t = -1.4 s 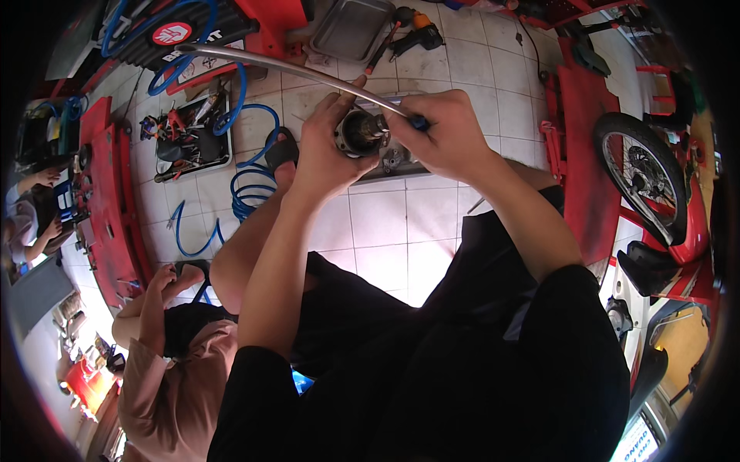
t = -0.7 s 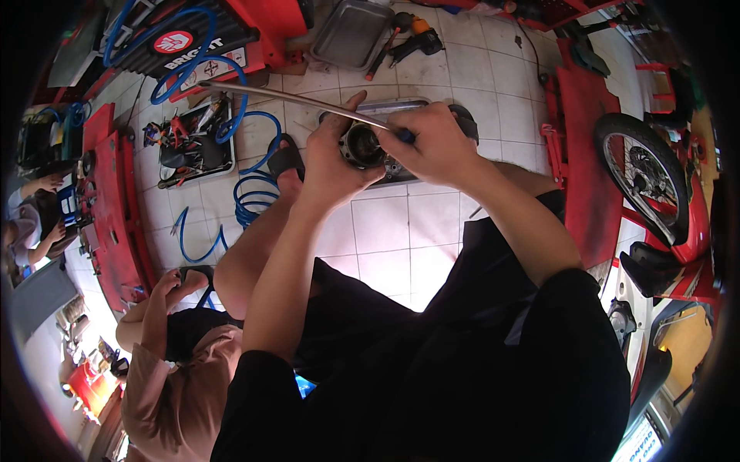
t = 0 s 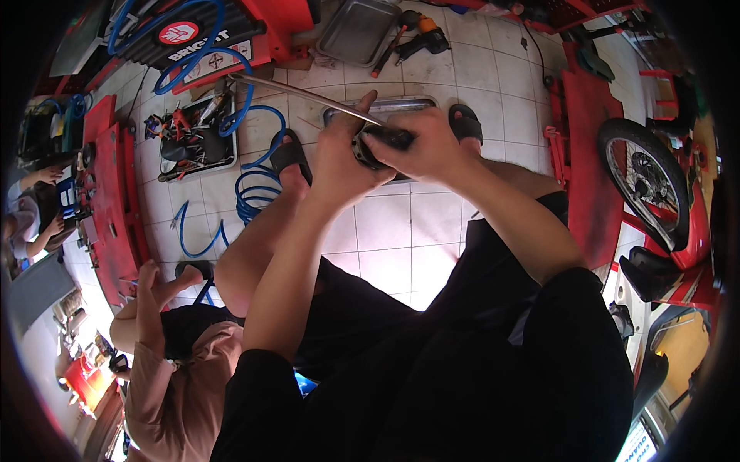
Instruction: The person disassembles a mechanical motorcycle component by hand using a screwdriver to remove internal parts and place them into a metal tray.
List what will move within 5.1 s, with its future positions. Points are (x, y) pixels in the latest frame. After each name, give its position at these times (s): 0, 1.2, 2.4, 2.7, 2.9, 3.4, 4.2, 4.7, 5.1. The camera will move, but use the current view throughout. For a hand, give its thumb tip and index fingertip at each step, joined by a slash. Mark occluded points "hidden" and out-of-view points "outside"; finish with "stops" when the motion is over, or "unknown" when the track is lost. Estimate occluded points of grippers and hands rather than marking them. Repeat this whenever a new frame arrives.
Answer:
long blue-handled screwdriver: (341, 107) (631, 70) (358, 131) (350, 140) (357, 134) (352, 86) (370, 92) (378, 128) (368, 140)
cylindrical metal motor housing: (365, 150) (326, 141) (288, 121) (292, 121) (290, 122) (287, 131) (321, 106) (360, 133) (358, 133)
motor armature rotor: hidden (560, 45) (341, 135) stops
left hand: (389, 164)/(372, 93) (344, 159)/(329, 97) (281, 117)/(286, 113) (278, 118)/(284, 114) (277, 115)/(283, 111) (273, 112)/(278, 107) (242, 123)/(274, 123) (244, 127)/(277, 115) (238, 126)/(274, 119)
right hand: (368, 147)/(387, 142) (591, 50)/(574, 85) (341, 137)/(344, 149) (337, 152)/(342, 160) (347, 138)/(339, 150) (341, 113)/(330, 116) (333, 124)/(349, 128) (356, 138)/(370, 148) (350, 150)/(363, 159)

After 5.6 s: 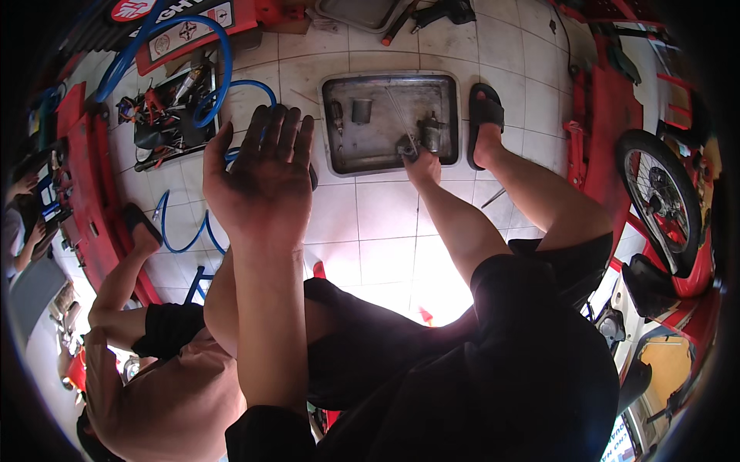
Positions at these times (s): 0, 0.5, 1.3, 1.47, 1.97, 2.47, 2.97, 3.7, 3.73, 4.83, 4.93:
long blue-handled screwdriver: (405, 127) (397, 127) (538, 70) (574, 63) (579, 35) (554, 41) (519, 45) (488, 38) (488, 51) (407, 223) (420, 227)
dark metal motor end cap: (407, 147) (405, 145) (499, 91) (561, 63) (523, 66) (518, 37) (488, 71) (419, 116) (428, 126) (441, 125) (450, 128)
left hand: (223, 128)/(269, 106) (245, 112)/(287, 95) (392, 25)/outside outside (329, 84)/(298, 57) (390, 147)/(383, 114) (348, 96)/(379, 87) (373, 82)/(395, 80) (380, 89)/(399, 83) (365, 85)/(401, 83) (382, 105)/(404, 88)
right hand: (404, 155)/(416, 152) (402, 152)/(412, 149) (500, 85)/(486, 92) (545, 67)/(521, 70) (533, 75)/(516, 67) (522, 47)/(496, 42) (478, 57)/(456, 56) (433, 103)/(424, 99) (437, 104)/(426, 98) (448, 146)/(437, 121) (451, 147)/(442, 125)

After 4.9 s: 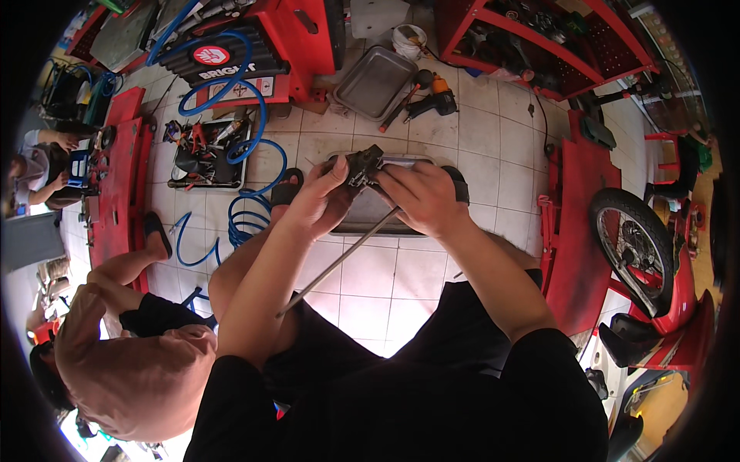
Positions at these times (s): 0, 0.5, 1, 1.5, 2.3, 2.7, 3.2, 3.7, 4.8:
long blue-handled screwdriver: (361, 240) (382, 255) (408, 151) (421, 123) (382, 179) (382, 180) (380, 185) (375, 174) (394, 158)
dark metal motor end cap: (363, 166) (346, 171) (291, 147) (307, 149) (261, 148) (265, 148) (269, 151) (284, 148) (280, 146)
left hand: (340, 160)/(362, 155) (371, 196)/(367, 158) (328, 153)/(297, 130) (334, 162)/(304, 126) (280, 155)/(264, 122) (289, 150)/(264, 123) (278, 151)/(268, 126) (284, 156)/(284, 131) (279, 151)/(277, 129)
right hand: (387, 192)/(375, 174) (382, 201)/(381, 178) (427, 196)/(419, 157) (462, 176)/(457, 132) (449, 205)/(429, 180) (445, 205)/(423, 178) (447, 210)/(425, 188) (456, 213)/(433, 194) (470, 165)/(465, 135)

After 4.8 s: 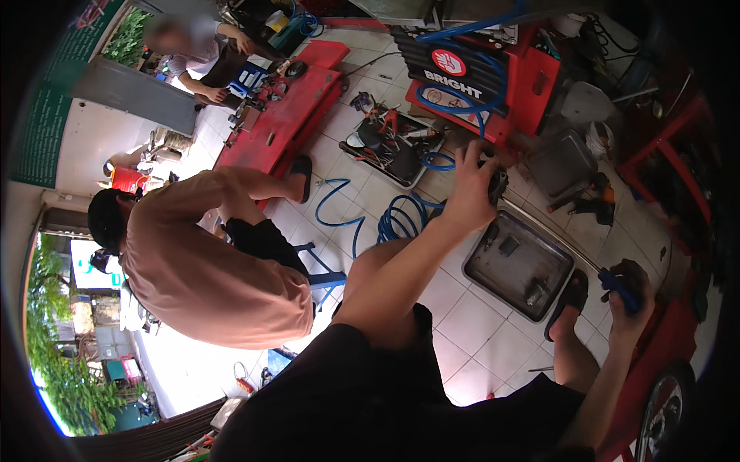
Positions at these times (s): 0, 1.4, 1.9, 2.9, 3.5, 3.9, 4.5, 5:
long blue-handled screwdriver: (576, 249) (575, 251) (581, 249) (582, 250) (580, 246) (581, 245) (616, 235) (646, 253)
dark metal motor end cap: (496, 185) (490, 182) (492, 183) (492, 182) (501, 186) (502, 186) (500, 182) (518, 197)
left hand: (492, 188)/(502, 169) (489, 187)/(500, 166) (490, 188)/(500, 166) (490, 188)/(500, 166) (495, 190)/(504, 169) (497, 190)/(506, 170) (509, 196)/(506, 167) (525, 213)/(525, 185)
right hand: (623, 286)/(627, 259) (622, 276)/(624, 258) (632, 274)/(631, 254) (614, 283)/(630, 256) (624, 288)/(639, 256) (633, 277)/(637, 257) (655, 277)/(653, 262) (605, 288)/(608, 260)

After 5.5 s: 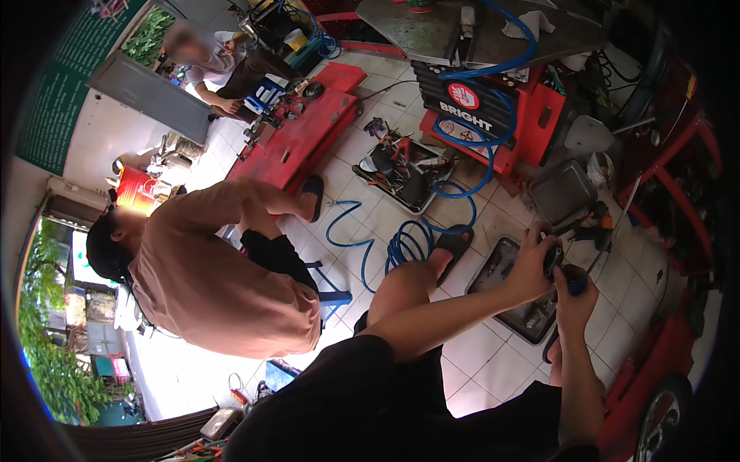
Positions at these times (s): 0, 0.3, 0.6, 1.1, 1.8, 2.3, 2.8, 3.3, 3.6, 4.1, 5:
long blue-handled screwdriver: (606, 245) (599, 237) (589, 232) (606, 230) (556, 246) (512, 299) (502, 296) (500, 301) (523, 298) (581, 249) (587, 284)
dark metal motor end cap: (552, 259) (552, 260) (552, 258) (540, 238) hidden hidden (507, 227) (510, 225) (509, 220) (512, 201) (515, 215)
left hand: (550, 268)/(558, 244) (551, 265)/(557, 241) (550, 265)/(556, 240) (545, 252)/(542, 226) (535, 219)/(534, 196) (529, 212)/(529, 192) (530, 210)/(533, 197) (532, 213)/(534, 199) (529, 207)/(527, 197) (529, 215)/(518, 194) (519, 221)/(527, 205)
right hand: (556, 270)/(559, 274) (559, 266)/(561, 274) (559, 265)/(562, 275) (577, 260)/(576, 265) (534, 278)/(540, 285) (497, 309)/(497, 320) (482, 302)/(482, 311) (485, 305)/(483, 313) (505, 311)/(507, 319) (579, 277)/(582, 263) (607, 321)/(609, 303)

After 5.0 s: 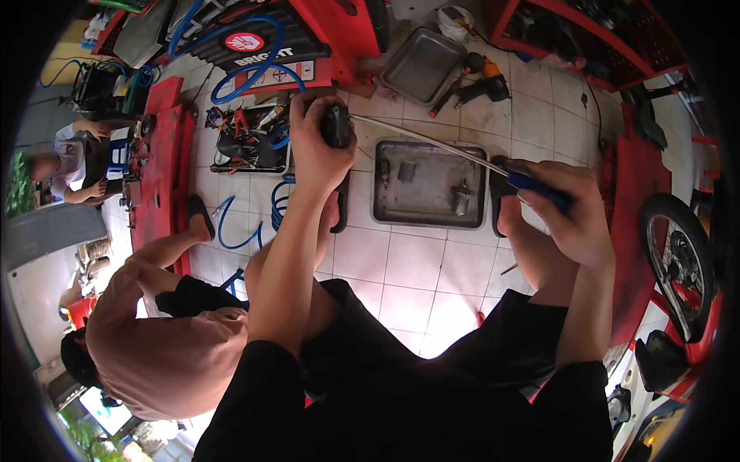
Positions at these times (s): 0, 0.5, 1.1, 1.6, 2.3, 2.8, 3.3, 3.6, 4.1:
long blue-handled screwdriver: (468, 156) (460, 162) (470, 149) (478, 137) (478, 136) stops
left hand: (347, 128)/(340, 107) (337, 136)/(341, 112) (347, 137)/(339, 113) (355, 135)/(338, 113) (357, 135)/(338, 112) stops
right hand: (527, 190)/(516, 166) (522, 192)/(510, 180) (551, 169)/(540, 146) (534, 164)/(540, 114) (536, 152)/(550, 101) (548, 137)/(545, 108) (544, 143)/(546, 102) (555, 128)/(547, 116) (562, 122)/(548, 113)

